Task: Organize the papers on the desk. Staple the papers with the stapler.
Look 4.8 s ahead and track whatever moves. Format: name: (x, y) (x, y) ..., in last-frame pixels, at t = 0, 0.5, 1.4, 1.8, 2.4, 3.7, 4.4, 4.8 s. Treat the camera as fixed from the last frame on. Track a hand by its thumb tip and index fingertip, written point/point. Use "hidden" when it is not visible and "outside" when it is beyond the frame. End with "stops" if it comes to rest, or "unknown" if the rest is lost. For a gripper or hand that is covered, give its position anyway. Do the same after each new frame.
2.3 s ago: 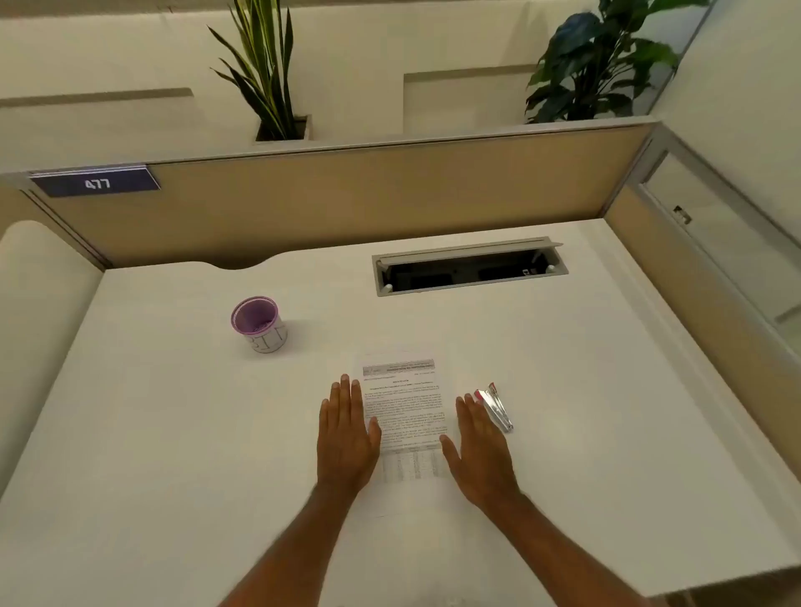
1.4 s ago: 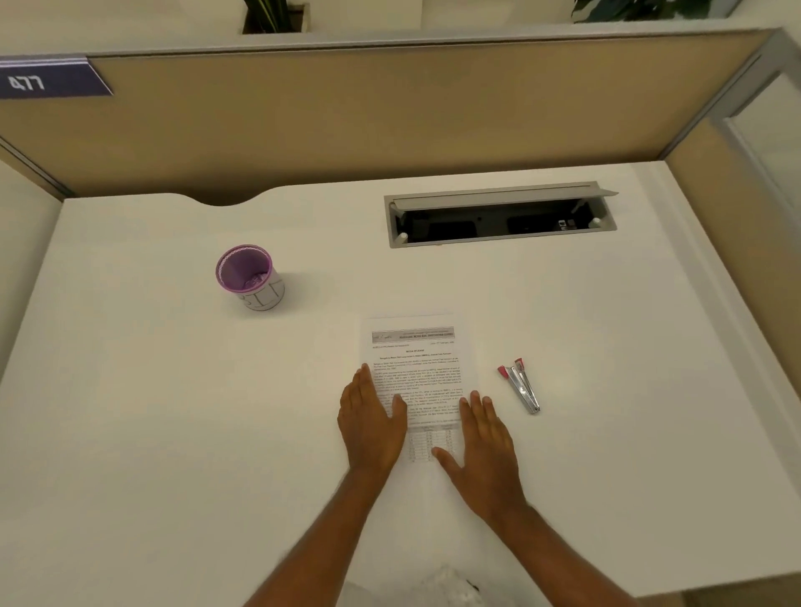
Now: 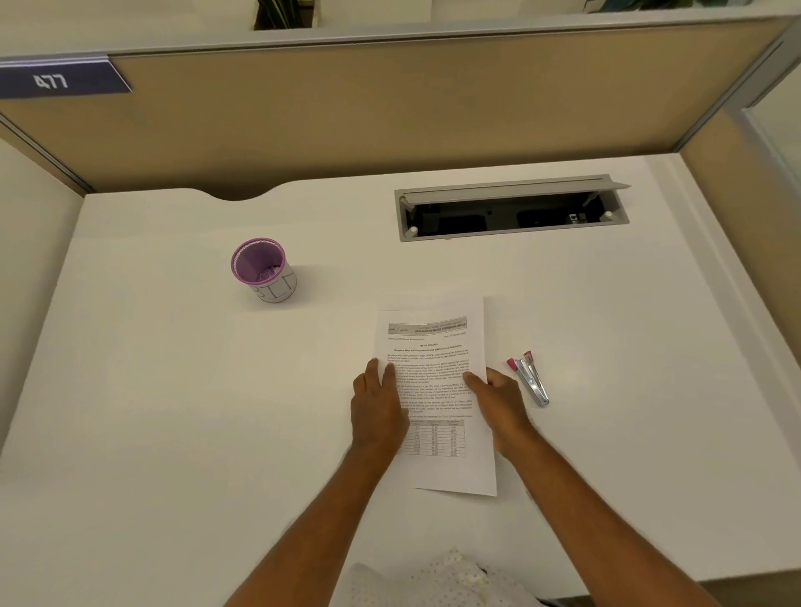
printed white paper sheets: (434, 394) (432, 347) (428, 411) (429, 426) (421, 419) stops
small silver and pink stapler: (531, 379) (531, 379) (531, 379) (531, 379) (519, 372) (453, 370) stops
left hand: (408, 402)/(389, 361) (412, 335)/(418, 322) (368, 357)/(350, 331) (430, 375)/(421, 344) (431, 379)/(420, 348) (440, 375)/(433, 331) stops
right hand: (466, 374)/(461, 370) (403, 403)/(409, 362) (471, 385)/(469, 371) (475, 394)/(477, 374) (516, 382)/(531, 366) (440, 362)/(458, 355) (445, 356)/(456, 354) (449, 356)/(455, 354)

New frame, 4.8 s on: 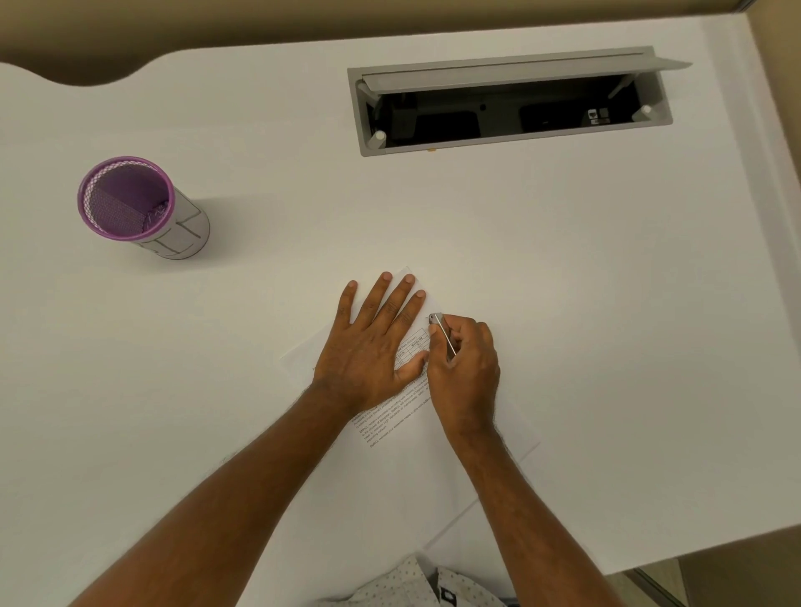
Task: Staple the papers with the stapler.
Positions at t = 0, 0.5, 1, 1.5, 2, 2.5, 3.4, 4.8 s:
right hand: (438, 326)/(445, 320) (443, 327)/(455, 323) (428, 332)/(449, 321) (420, 335)/(439, 321) (431, 329)/(450, 319) (429, 339)/(448, 327) (428, 327)/(442, 320) (425, 333)/(440, 319)

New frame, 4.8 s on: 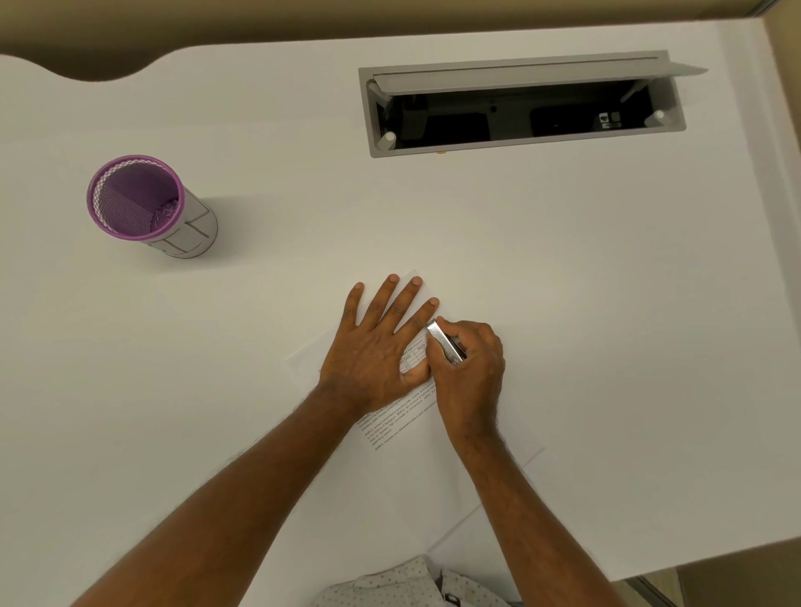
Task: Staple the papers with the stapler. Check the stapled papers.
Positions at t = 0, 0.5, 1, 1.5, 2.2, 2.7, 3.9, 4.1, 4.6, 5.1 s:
printed white paper sheets: (408, 415) (408, 415) (408, 415) (408, 415) (408, 415) (408, 415) (408, 415) (408, 415) (417, 417) (436, 429)
small silver and pink stapler: (446, 343) (448, 347) (444, 341) (447, 348) (448, 336) (464, 339) (521, 339) stops
left hand: (435, 358)/(428, 297) (436, 360)/(427, 296) (436, 358)/(427, 295) (436, 358)/(427, 294) (434, 357)/(426, 294) (431, 354)/(426, 293) (428, 353)/(409, 286) (427, 353)/(410, 287) (424, 354)/(408, 295) (428, 351)/(419, 333)
right hand: (432, 338)/(446, 323) (430, 343)/(449, 327) (431, 335)/(445, 323) (430, 344)/(444, 331) (443, 322)/(449, 322) (457, 326)/(462, 318) (431, 353)/(466, 326) (427, 351)/(465, 329) (441, 343)/(458, 338) (456, 351)/(456, 335)

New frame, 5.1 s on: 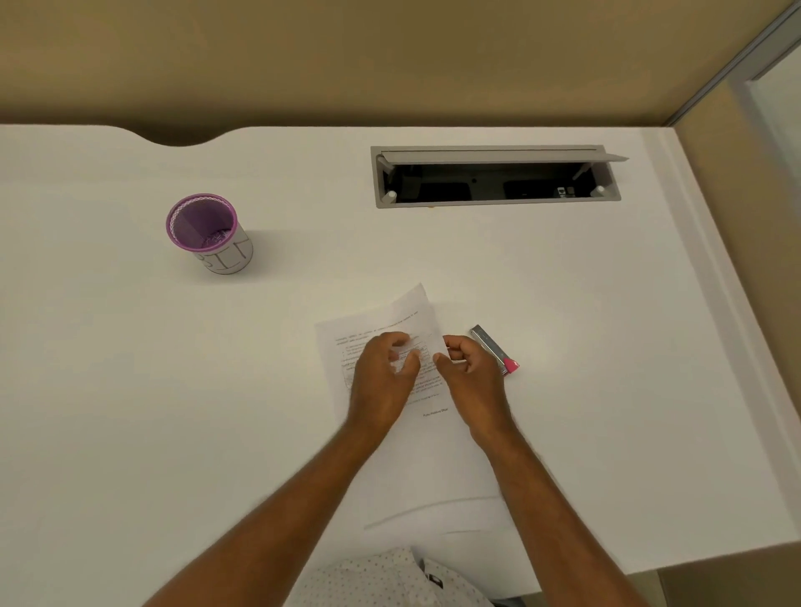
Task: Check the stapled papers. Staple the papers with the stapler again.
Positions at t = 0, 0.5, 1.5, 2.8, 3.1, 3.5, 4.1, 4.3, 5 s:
printed white paper sheets: (419, 413) (396, 431) (398, 421) (404, 419) (390, 417) stops
small silver and pink stapler: (494, 350) (494, 350) (494, 350) (494, 350) (489, 349) (481, 347) (444, 367) (444, 361) (447, 358)
left hand: (415, 352)/(409, 339) (406, 353)/(421, 350) (395, 359)/(401, 347) (413, 377)/(407, 341) (407, 385)/(401, 347) stops
right hand: (437, 352)/(438, 340) (402, 385)/(414, 354) (402, 381)/(415, 355) (440, 345)/(437, 342) (463, 356)/(474, 332) (480, 355)/(482, 333) (429, 371)/(445, 358) (431, 362)/(447, 350) (434, 361)/(450, 353)

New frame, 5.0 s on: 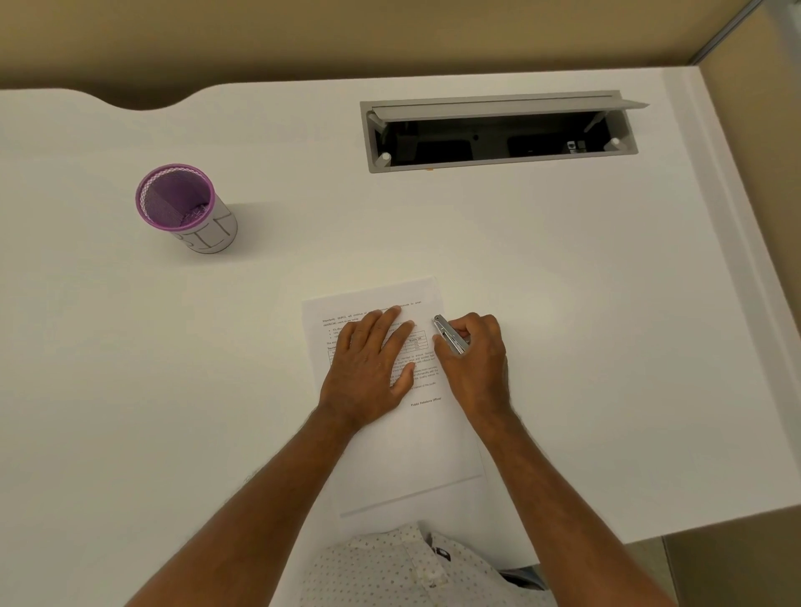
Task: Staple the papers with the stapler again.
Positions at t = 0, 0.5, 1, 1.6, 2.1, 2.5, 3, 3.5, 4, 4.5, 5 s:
small silver and pink stapler: (451, 334) (455, 329) (452, 327) (448, 339) (444, 330) (454, 326) (479, 331) (483, 331) hidden hidden hidden
right hand: (437, 338)/(454, 329) (441, 333)/(458, 326) (440, 329)/(455, 322) (436, 341)/(450, 334) (437, 330)/(446, 322) (446, 320)/(458, 316) (467, 330)/(479, 324) (472, 332)/(486, 315) (454, 315)/(451, 310) (453, 316)/(455, 322) (469, 302)/(459, 299)

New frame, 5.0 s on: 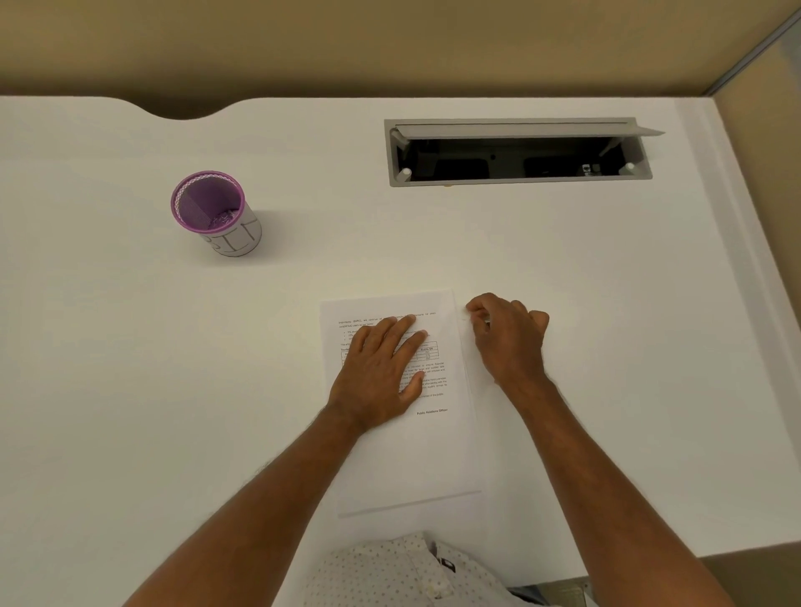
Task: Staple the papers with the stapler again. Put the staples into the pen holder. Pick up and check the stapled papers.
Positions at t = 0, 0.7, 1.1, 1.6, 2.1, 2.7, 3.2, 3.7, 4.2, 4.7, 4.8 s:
printed white paper sheets: (400, 405) (400, 405) (400, 405) (400, 405) (400, 405) (400, 405) (400, 405) (400, 405) (404, 399) (423, 411) (417, 391)
left hand: (417, 372)/(415, 333) (419, 371)/(415, 332) (420, 372)/(416, 333) (308, 284)/(276, 248) (251, 210)/(176, 184) (315, 285)/(263, 248) (405, 398)/(379, 354) (406, 397)/(379, 352) (405, 397)/(379, 353) (435, 359)/(419, 337) (434, 350)/(426, 329)
right hand: (482, 315)/(472, 312) (471, 311)/(471, 322) (455, 300)/(453, 303) (322, 204)/(318, 205) (205, 179)/(211, 172) (358, 289)/(356, 272) (444, 410)/(481, 374) (435, 387)/(468, 374) (439, 388)/(458, 383) (440, 388)/(438, 365) (410, 410)/(412, 379)

